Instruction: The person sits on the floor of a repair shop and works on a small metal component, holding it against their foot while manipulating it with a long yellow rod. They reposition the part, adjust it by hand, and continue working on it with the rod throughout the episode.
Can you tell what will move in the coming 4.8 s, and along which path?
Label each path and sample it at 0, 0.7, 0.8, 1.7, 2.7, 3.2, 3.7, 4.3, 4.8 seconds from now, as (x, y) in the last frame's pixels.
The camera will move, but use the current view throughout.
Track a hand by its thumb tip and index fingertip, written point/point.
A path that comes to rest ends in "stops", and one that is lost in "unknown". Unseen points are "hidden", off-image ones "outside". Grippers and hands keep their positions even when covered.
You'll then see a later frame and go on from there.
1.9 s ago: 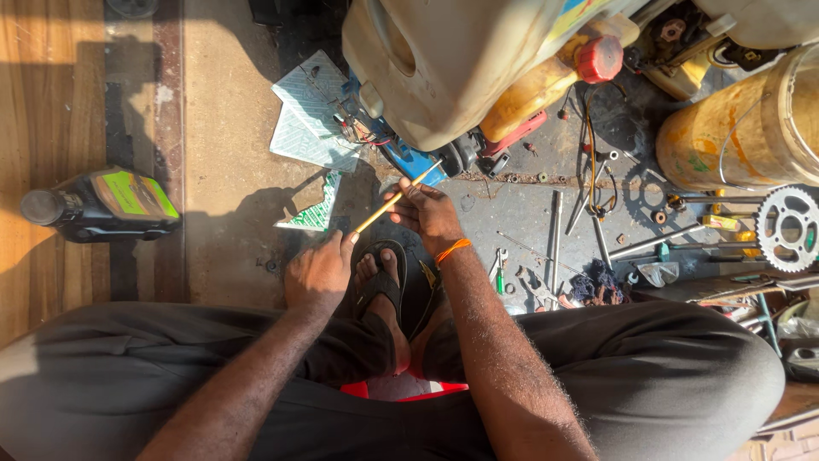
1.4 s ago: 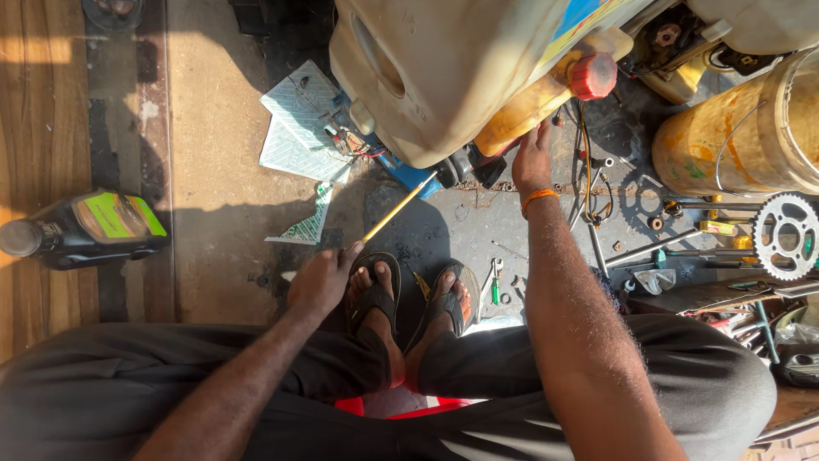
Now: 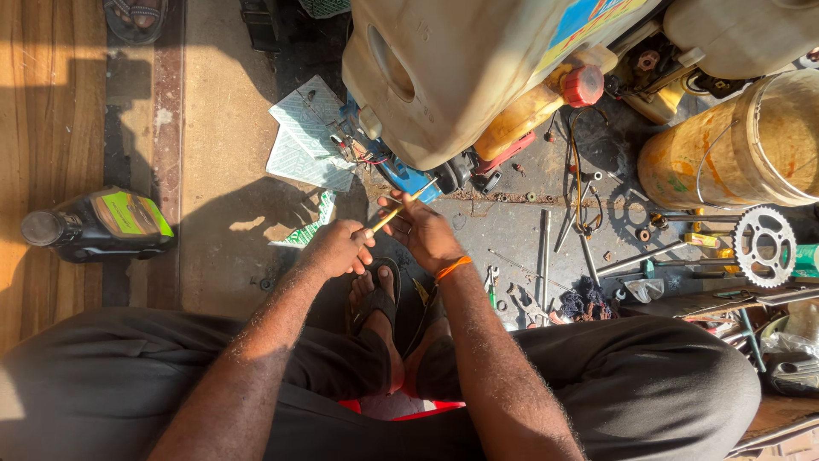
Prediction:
long yellow screwdriver with green handle: (371, 230) (376, 224) (377, 224) (375, 223) (291, 220) (310, 208) (301, 212) (367, 242) (549, 295)
black square air filter cover: (448, 175) (448, 175) (448, 175) (452, 174) (337, 242) stops
left hand: (374, 233)/(370, 245) (380, 227)/(370, 235) (378, 224)/(374, 235) (386, 222)/(375, 217) (294, 221)/(285, 224) (314, 214)/(303, 215) (304, 214)/(295, 215) (372, 232)/(371, 237) unknown
right hand: (409, 199)/(394, 200) (434, 183)/(417, 198) (474, 175)/(444, 193) (472, 162)/(439, 189) (386, 222)/(395, 213) (450, 183)/(466, 186) (368, 244)/(376, 243) (380, 249)/(354, 270) (533, 304)/(512, 299)

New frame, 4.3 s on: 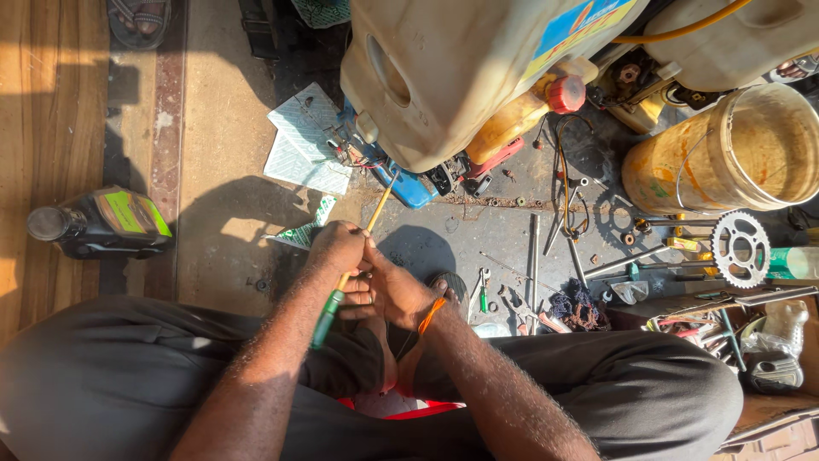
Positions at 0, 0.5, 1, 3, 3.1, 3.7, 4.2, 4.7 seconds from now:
long yellow screwdriver with green handle: (360, 243) (529, 289) (741, 322) (524, 297) stops
teal T-handle hex key: hidden hidden hidden (649, 378) (695, 346) (450, 222) (412, 212) (409, 210)
right hand: (372, 249)/(346, 270) (520, 302)/(501, 297) (678, 379)/(687, 352) (659, 347)/(653, 352) (714, 338)/(695, 341) (450, 223)/(443, 223) (434, 191)/(426, 194) (437, 189)/(426, 193)

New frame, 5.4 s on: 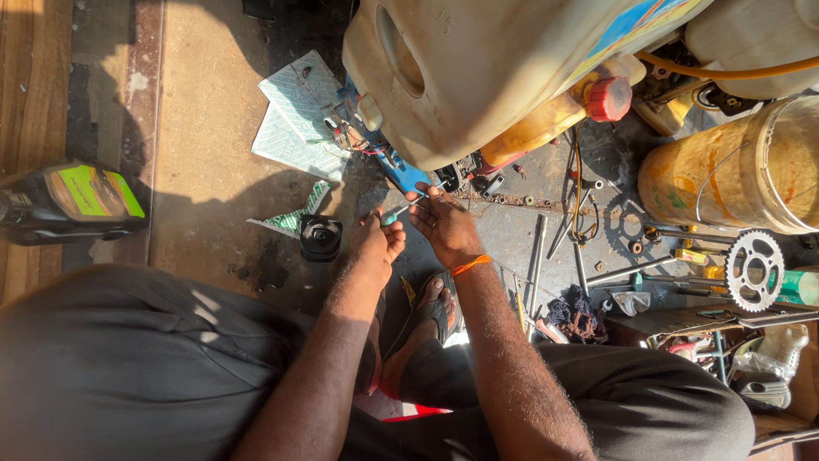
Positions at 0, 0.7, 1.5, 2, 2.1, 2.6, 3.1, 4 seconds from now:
teal T-handle hex key: (406, 207) (416, 198) (414, 196) (417, 195) (415, 197) (412, 200) (397, 208) (394, 191)
left hand: (375, 205)/(385, 206) (418, 210)/(399, 194) (411, 194)/(404, 191) (412, 204)/(408, 196) (409, 198)/(403, 196) (405, 208)/(393, 197) (392, 201)/(358, 192) (380, 211)/(367, 204)
right hand: (435, 189)/(420, 188) (425, 187)/(423, 195) (434, 189)/(423, 186) (432, 190)/(421, 186) (431, 185)/(424, 187) (429, 187)/(421, 193) (412, 196)/(402, 200) (419, 176)/(409, 178)

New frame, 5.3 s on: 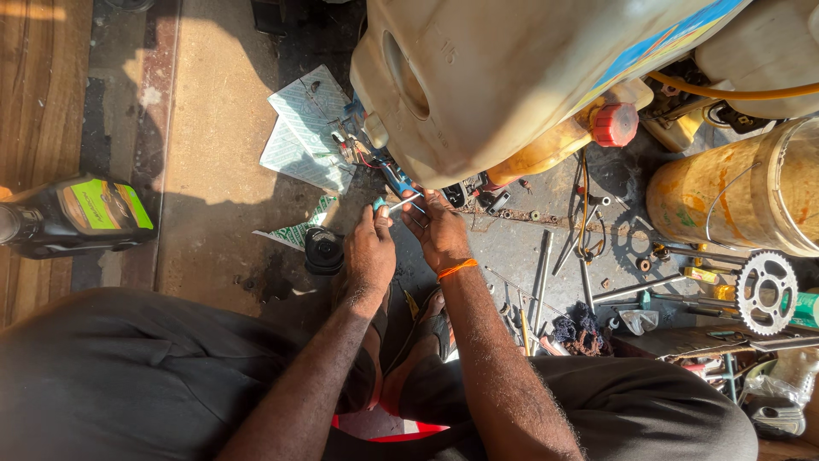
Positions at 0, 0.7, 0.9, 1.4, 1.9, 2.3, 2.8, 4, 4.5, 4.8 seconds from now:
teal T-handle hex key: (398, 205) (397, 201) (404, 201) (412, 200) (414, 201) hidden hidden (415, 200) (409, 206) (435, 277)
left hand: (382, 208)/(384, 221) (361, 193)/(388, 222) (380, 187)/(392, 212) (405, 204)/(405, 197) (405, 204)/(400, 199) (407, 204)/(397, 198) (405, 199)/(401, 193) (403, 203)/(403, 196) (401, 207)/(386, 206) (440, 186)/(419, 176)
right hand: (432, 191)/(416, 187) (426, 196)/(411, 186) (423, 194)/(410, 189) (427, 194)/(420, 193) (425, 191)/(421, 193) (427, 192)/(422, 192) (427, 193)/(423, 195) (430, 193)/(424, 195) (415, 200)/(408, 203) (419, 246)/(421, 242)

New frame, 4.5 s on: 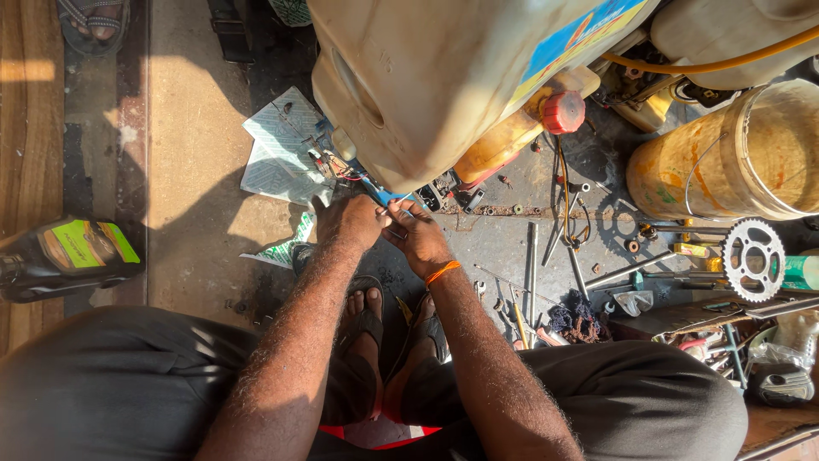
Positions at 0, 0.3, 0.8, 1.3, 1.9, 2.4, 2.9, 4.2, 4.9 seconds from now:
teal T-handle hex key: (386, 213) (423, 280) (475, 315) (493, 313) stops
black round air filter base: (430, 196) (428, 197) (396, 200) (381, 226) (380, 232) (332, 224) (325, 222) stops
small metal carburetor: (445, 186) (445, 186) (420, 220) (406, 243) (411, 226) (432, 230) (428, 248) (397, 223) (320, 209)
left hand: (381, 215)/(367, 216) (417, 190)/(397, 183) (417, 204)/(393, 189) (399, 225)/(375, 216) (402, 227)/(366, 212) (359, 225)/(313, 205) (409, 217)/(418, 240) (370, 208)/(386, 207) (298, 179)/(318, 177)
right hand: (395, 207)/(389, 210) (407, 251)/(408, 247) (459, 274)/(468, 269) (399, 235)/(400, 214) (409, 235)/(419, 208) (447, 219)/(441, 219) (439, 234)/(422, 239) (365, 295)/(381, 240) outside

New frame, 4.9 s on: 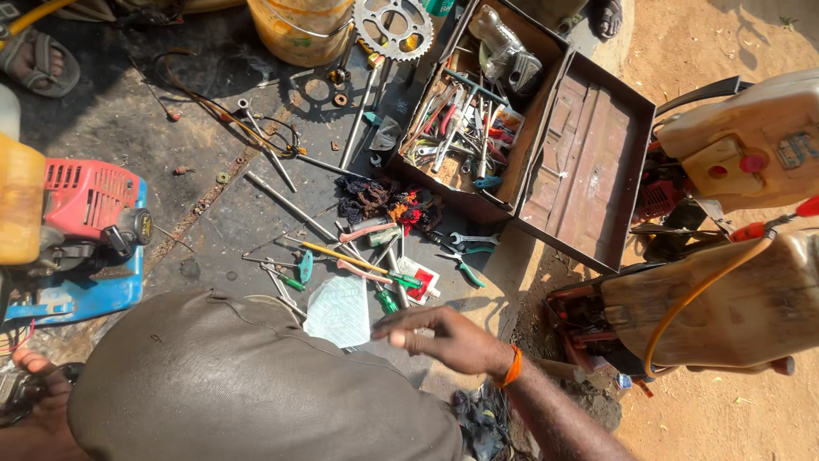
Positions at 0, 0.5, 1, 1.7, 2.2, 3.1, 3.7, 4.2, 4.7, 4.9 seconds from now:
long yellow screwdriver with green handle: (352, 261) hidden hidden (147, 399) (131, 411) (120, 430) (169, 387) (122, 425) (121, 416) (124, 406)
small metal carburetor: (18, 392) (39, 365) (36, 347) (51, 325) (62, 319) (70, 316) (73, 320) (81, 316) (92, 303) (87, 298)
left hand: outside/(4, 363) outside/(14, 345) outside/(10, 338) (1, 337)/(20, 320) (11, 332)/(26, 314) (22, 336)/(39, 315) (27, 333)/(41, 313) (44, 337)/(51, 317) (47, 322)/(61, 302) (47, 317)/(59, 296)
right hand: (387, 341)/(371, 336) (382, 263)/(382, 246) (441, 158)/(447, 120) (250, 390)/(258, 358) (247, 398)/(238, 358) (239, 388)/(234, 401) (264, 370)/(263, 346) (218, 408)/(222, 375) (228, 379)/(237, 369) (230, 368)/(230, 357)

